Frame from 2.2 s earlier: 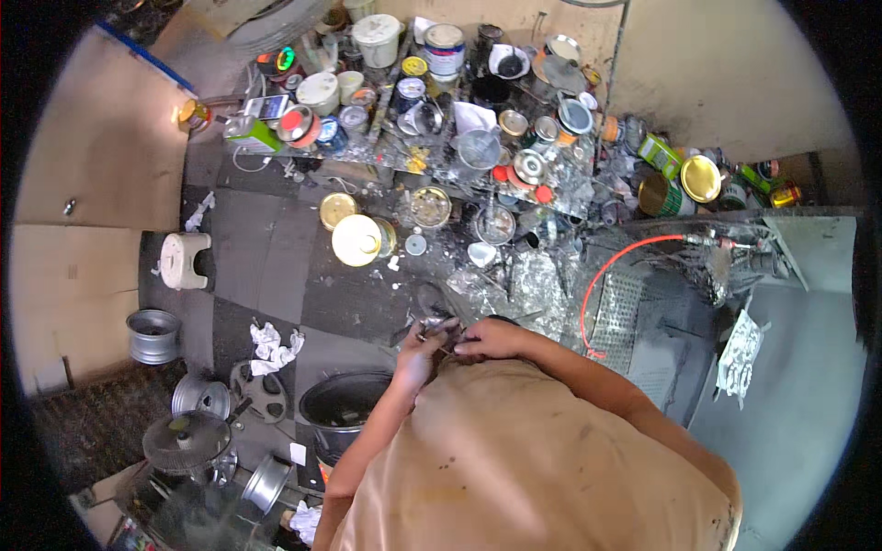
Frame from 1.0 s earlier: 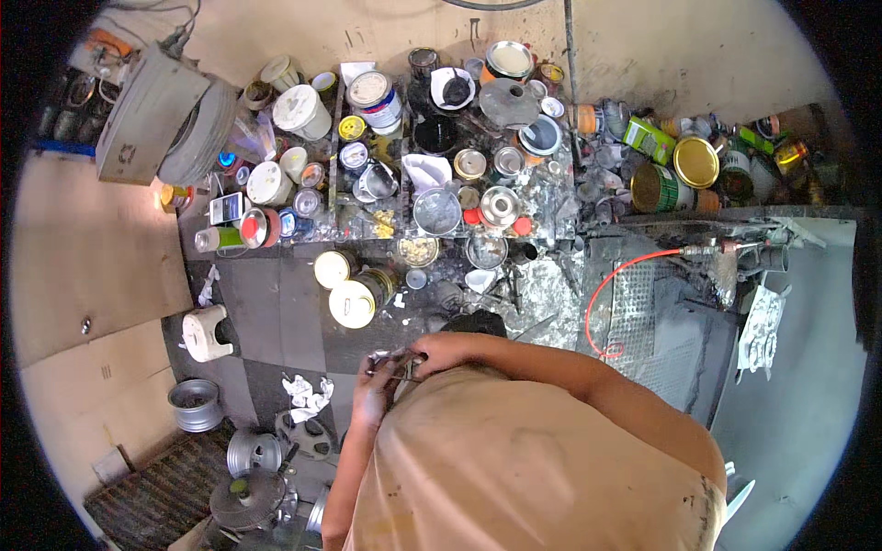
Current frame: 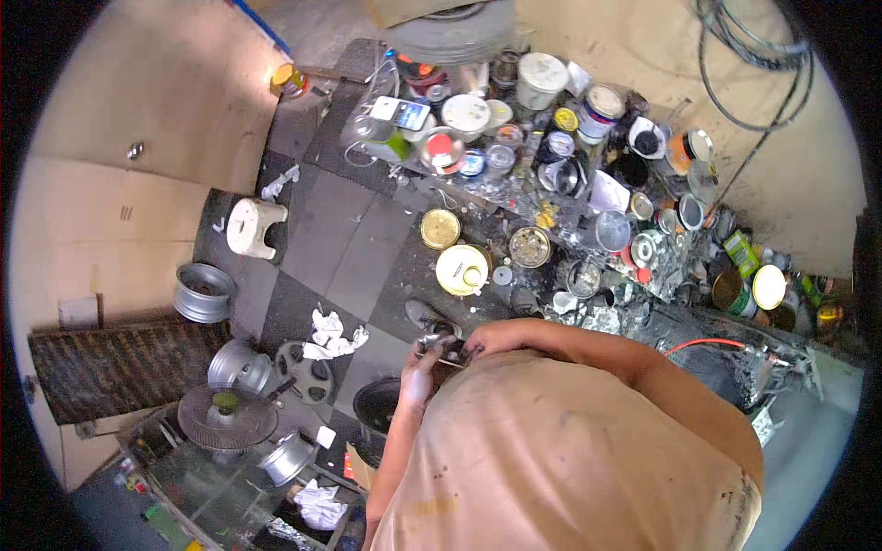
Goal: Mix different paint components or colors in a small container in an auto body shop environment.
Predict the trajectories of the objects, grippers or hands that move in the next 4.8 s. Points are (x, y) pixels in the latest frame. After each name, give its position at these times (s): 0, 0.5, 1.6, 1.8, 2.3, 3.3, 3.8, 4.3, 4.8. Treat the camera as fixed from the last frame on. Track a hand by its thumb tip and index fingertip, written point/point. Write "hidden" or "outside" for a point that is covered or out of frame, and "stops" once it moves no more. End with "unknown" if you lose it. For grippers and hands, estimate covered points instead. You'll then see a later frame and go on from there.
metal spray gun body: (440, 347) (362, 350) (264, 255) (251, 228) (248, 188) (306, 249) (382, 334) (453, 345) (529, 320)
left hand: (440, 345)/(441, 333) (353, 349)/(353, 342) (261, 252)/(262, 248) (249, 228)/(252, 225) (243, 189)/(250, 193) (303, 253)/(313, 247) (374, 345)/(391, 338) (455, 358)/(469, 352) (539, 324)/(538, 313)
right hand: (473, 369)/(476, 358) (390, 371)/(394, 361) (278, 263)/(289, 258) (261, 235)/(268, 236) (250, 203)/(266, 199) (290, 266)/(302, 269) (355, 339)/(363, 337) (432, 365)/(429, 364) (546, 370)/(540, 375)

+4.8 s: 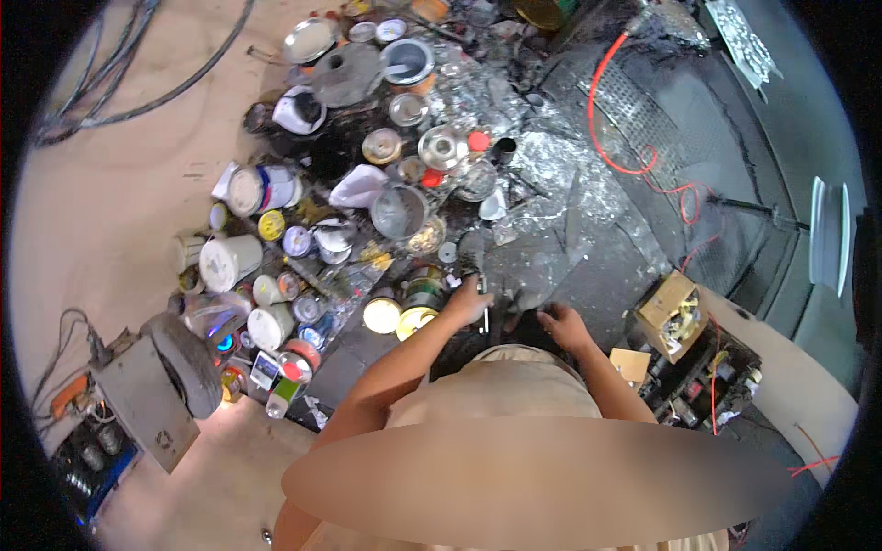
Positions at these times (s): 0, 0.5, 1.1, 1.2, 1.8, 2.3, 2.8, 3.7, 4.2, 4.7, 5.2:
green and white can with gold top: (419, 309) (419, 309) (419, 309) (419, 309) (419, 309) (419, 309) (419, 309) (419, 309) (419, 309) (426, 310) (479, 282)
metal spray gun body: (482, 300) (482, 298) (487, 326) (487, 322) (493, 333) (503, 321) (528, 275) (546, 263) (643, 236) (686, 314) (683, 280)
flat metal wrench: hidden hidden (509, 188) (509, 188) (510, 187) (539, 196) (569, 239) (566, 232) hidden hidden hidden
left hand: (489, 295)/(481, 282) (493, 297)/(472, 290) (501, 321)/(482, 319) (499, 317)/(483, 316) (502, 328)/(487, 325) (514, 320)/(496, 313) (536, 268)/(521, 265) (563, 266)/(538, 258) (460, 334)/(449, 339) (426, 312)/(426, 317) (502, 278)/(482, 279)
right hand: (538, 315)/(543, 314) (534, 249)/(536, 246) (508, 196)/(515, 194) (507, 194)/(515, 192) (504, 192)/(516, 190) (535, 199)/(536, 193) (567, 246)/(565, 243) (570, 240)/(565, 229) (640, 248)/(643, 235) (680, 322)/(682, 312) (661, 312)/(659, 301)

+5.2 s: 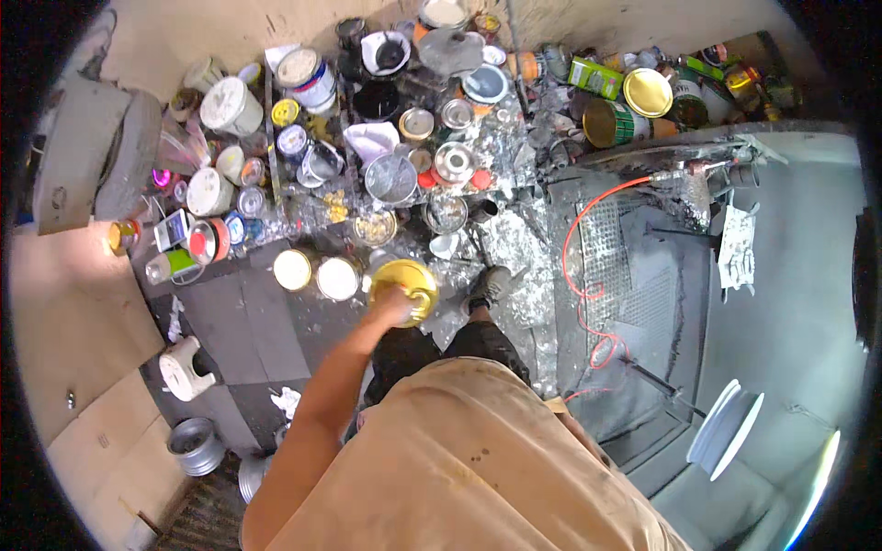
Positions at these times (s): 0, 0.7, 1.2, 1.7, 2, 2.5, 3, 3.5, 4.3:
green and white can with gold top: (402, 291) (543, 153) (529, 134) (524, 128) stops
metal spray gun body: (572, 396) (581, 366) (621, 319) (585, 225) (546, 117) (551, 131) (555, 148) (558, 151) (555, 143)
flat metal wrench: hidden hidden hidden (607, 220) (620, 242) (600, 252) (769, 174) (719, 161) (603, 282)
left hand: (423, 299)/(404, 291) (568, 154)/(537, 158) (550, 152)/(537, 131) (582, 231)/(574, 227) (560, 131)/(548, 129) (555, 143)/(547, 138) (563, 150)/(554, 148) stops
right hand: (540, 412)/(541, 403) (579, 369)/(578, 369) (613, 320)/(614, 317) (597, 220)/(604, 216) (616, 248)/(617, 244) (603, 265)/(598, 262) (755, 189)/(739, 186) (710, 159)/(689, 152) (612, 265)/(604, 274)

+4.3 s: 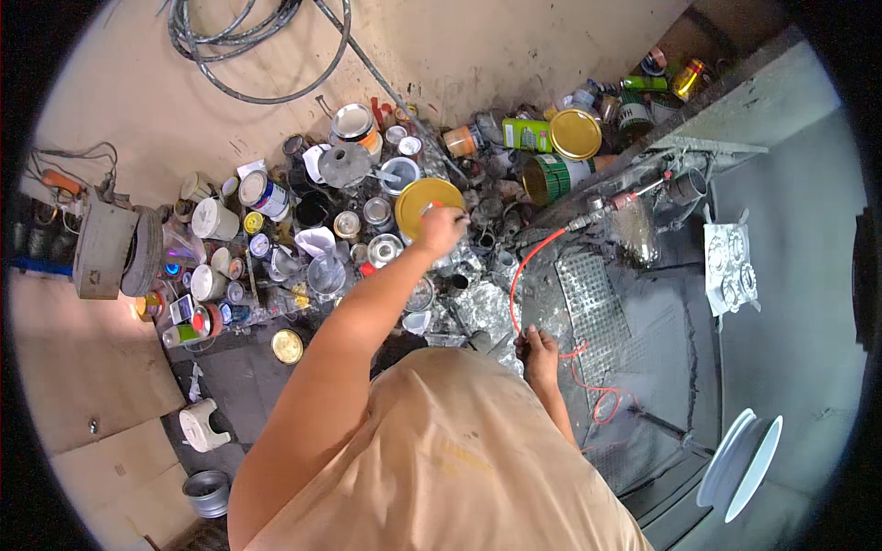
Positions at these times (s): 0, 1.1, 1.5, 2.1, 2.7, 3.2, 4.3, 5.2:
metal spray gun body: (460, 219) (433, 230) (424, 234) (477, 231) (400, 176) (395, 174) (397, 172) (404, 168)
flat metal wrench: (525, 344) (509, 303) (525, 319) (518, 315) (515, 306) (480, 249) (399, 177) (434, 229)
left hand: (468, 225)/(464, 221) (472, 207)/(467, 203) (443, 236)/(446, 233) (471, 239)/(476, 234) (408, 174)/(403, 172) (402, 177)/(398, 178) (411, 188)/(416, 175) (418, 184)/(421, 171)
right hand: (532, 326)/(526, 336) (518, 314)/(508, 325) (529, 331)/(519, 340) (520, 323)/(512, 335) (518, 322)/(510, 332) (486, 278)/(480, 289) (406, 204)/(410, 212) (451, 246)/(450, 259)

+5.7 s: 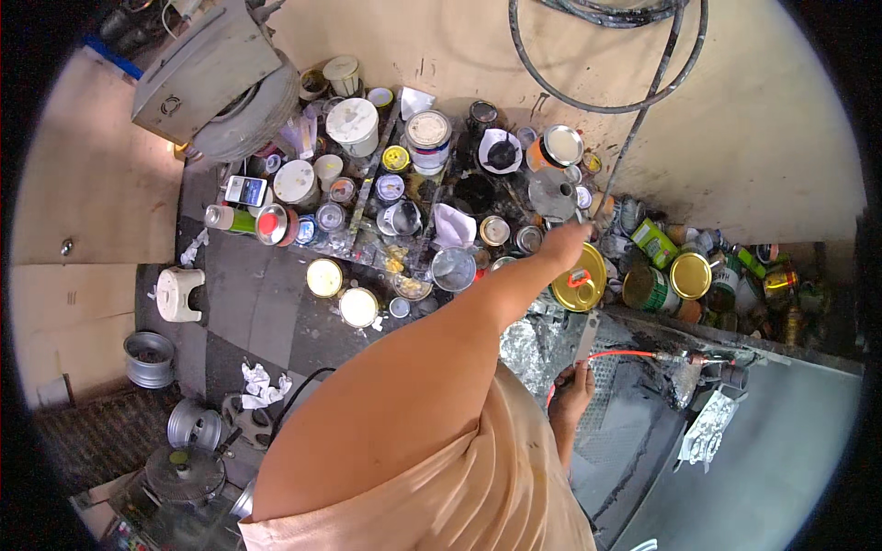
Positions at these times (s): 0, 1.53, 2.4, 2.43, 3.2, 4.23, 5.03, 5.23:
green and white can with gold top: (576, 278) (576, 278) (564, 271) (567, 271) (529, 387) (463, 408) (467, 426) (468, 425)
metal spray gun body: (582, 220) (373, 205) (364, 320) (365, 322) (454, 350) hidden hidden hidden
flat metal wrench: (586, 340) (522, 344) hidden hidden hidden hidden hidden hidden
left hand: (579, 241)/(584, 233) (376, 212)/(376, 193) (366, 324)/(369, 313) (367, 325)/(370, 313) (464, 354)/(461, 345) unknown
right hand: (585, 363)/(576, 367) (528, 357)/(528, 358) (581, 260)/(581, 262) (583, 260)/(583, 262) (528, 389)/(541, 386) (459, 370)/(477, 363) stops

